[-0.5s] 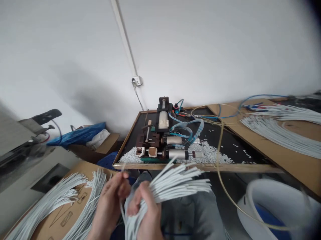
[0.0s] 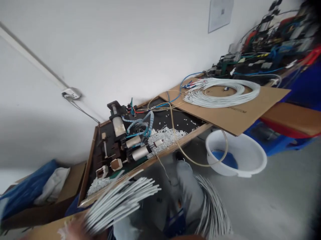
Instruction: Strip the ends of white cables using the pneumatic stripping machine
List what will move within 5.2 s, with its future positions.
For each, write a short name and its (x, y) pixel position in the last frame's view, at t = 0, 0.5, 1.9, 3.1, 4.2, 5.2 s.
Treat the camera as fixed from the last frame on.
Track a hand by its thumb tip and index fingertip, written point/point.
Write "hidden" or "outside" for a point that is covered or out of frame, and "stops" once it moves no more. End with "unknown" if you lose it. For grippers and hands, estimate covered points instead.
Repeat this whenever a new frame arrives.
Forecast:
bundle of white cables: (129, 213) (136, 216) (141, 211) (134, 217) (135, 217) (140, 215)
white cable: (95, 200) (106, 183) (123, 193) hidden hidden hidden
white cable: hidden hidden hidden (97, 193) (110, 185) hidden

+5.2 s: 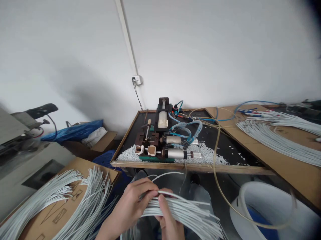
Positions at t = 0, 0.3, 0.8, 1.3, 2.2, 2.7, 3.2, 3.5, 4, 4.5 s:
bundle of white cables: (163, 207) (158, 207) (157, 208) (156, 209) (157, 209) (156, 209) (161, 209) (162, 207) (165, 208) (159, 207)
white cable: (158, 192) (136, 167) (141, 166) (143, 167) (140, 165) (140, 165) (147, 175) hidden hidden hidden
white cable: hidden hidden hidden hidden hidden hidden hidden hidden (156, 197) (138, 169)
left hand: (157, 192)/(162, 197) (139, 166)/(139, 167) (144, 166)/(142, 168) (146, 168)/(143, 170) (143, 166)/(142, 169) (142, 166)/(142, 165) (148, 181)/(153, 172) (149, 178)/(153, 171) (158, 197)/(162, 205) (137, 167)/(141, 174)
right hand: (162, 195)/(161, 193) (162, 194)/(160, 197) (161, 195)/(158, 197) (160, 197)/(157, 199) (160, 196)/(159, 198) (161, 195)/(158, 198) (161, 196)/(159, 199) (161, 194)/(160, 197) (159, 194)/(160, 188) (161, 194)/(159, 197)

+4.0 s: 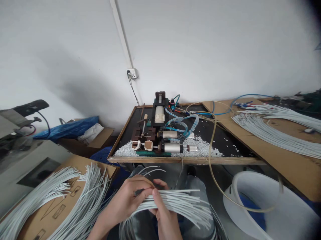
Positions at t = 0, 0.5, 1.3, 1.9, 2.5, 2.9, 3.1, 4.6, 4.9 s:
white cable: (152, 191) (134, 164) (140, 158) (138, 157) (138, 156) (142, 163) (142, 164) hidden hidden
white cable: hidden hidden hidden hidden hidden hidden hidden (141, 166) (134, 154)
left hand: (155, 190)/(159, 198) (134, 162)/(138, 169) (142, 157)/(143, 163) (141, 156)/(142, 165) (140, 157)/(141, 162) (141, 166)/(146, 169) (140, 166)/(146, 170) (141, 168)/(145, 167) (136, 154)/(140, 157)
right hand: (156, 188)/(157, 182) (158, 187)/(155, 190) (159, 187)/(155, 189) (159, 186)/(156, 189) (160, 187)/(156, 189) (159, 187)/(156, 190) (159, 186)/(155, 190) (158, 187)/(156, 186) (158, 187)/(156, 187)

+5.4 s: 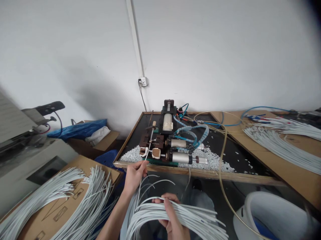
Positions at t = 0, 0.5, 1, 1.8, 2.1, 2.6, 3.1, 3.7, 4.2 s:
bundle of white cables: (163, 212) (163, 212) (166, 215) (165, 219) (166, 211) (166, 214) (165, 213) (164, 212) (165, 210)
white cable: (145, 161) (146, 160) (145, 180) hidden hidden hidden hidden hidden hidden
white cable: hidden hidden hidden hidden hidden (159, 200) (161, 197) (142, 161) (149, 159)
left hand: (148, 161)/(147, 172) (148, 160)/(148, 171) (153, 185)/(156, 177) (152, 196)/(148, 202) (157, 183)/(162, 187) (161, 195)/(165, 203) (160, 196)/(165, 201) (144, 162)/(146, 166) (151, 160)/(152, 167)
right hand: (166, 198)/(163, 197) (165, 197)/(163, 198) (165, 197)/(163, 199) (162, 202)/(160, 206) (165, 195)/(166, 186) (162, 198)/(160, 190) (164, 200)/(164, 194) (164, 200)/(161, 196) (167, 197)/(162, 194)

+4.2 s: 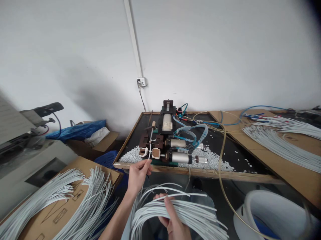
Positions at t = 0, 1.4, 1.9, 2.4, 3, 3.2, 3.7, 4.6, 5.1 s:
white cable: (149, 159) (158, 177) hidden hidden hidden hidden hidden hidden hidden
white cable: hidden hidden (147, 173) (146, 161) (146, 159) (146, 159) (153, 171) hidden hidden
left hand: (151, 160)/(152, 167) (152, 180)/(155, 168) (146, 170)/(152, 177) (147, 162)/(148, 166) (148, 160)/(148, 169) (148, 160)/(149, 166) (152, 173)/(154, 172) (145, 165)/(148, 170) (149, 162)/(150, 167)
right hand: (167, 197)/(162, 194) (166, 198)/(161, 198) (167, 199)/(163, 201) (168, 196)/(165, 197) (169, 194)/(166, 196) (170, 194)/(166, 196) (165, 201)/(163, 206) (160, 199)/(154, 203) (165, 197)/(160, 202)

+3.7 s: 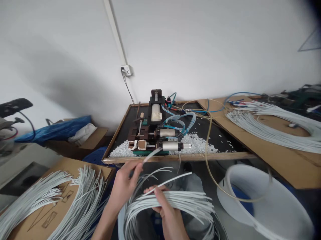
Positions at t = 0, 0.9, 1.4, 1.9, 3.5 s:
bundle of white cables: (160, 200) (156, 200) (158, 197) (159, 197) (162, 207)
left hand: (142, 165)/(145, 163) (134, 158)/(139, 162) (139, 154)/(140, 159) (139, 154)/(141, 158) (159, 199)/(163, 201)
right hand: (156, 188)/(154, 193) (151, 187)/(146, 192) (156, 185)/(152, 190) (156, 184)/(152, 190) (146, 193)/(145, 184)

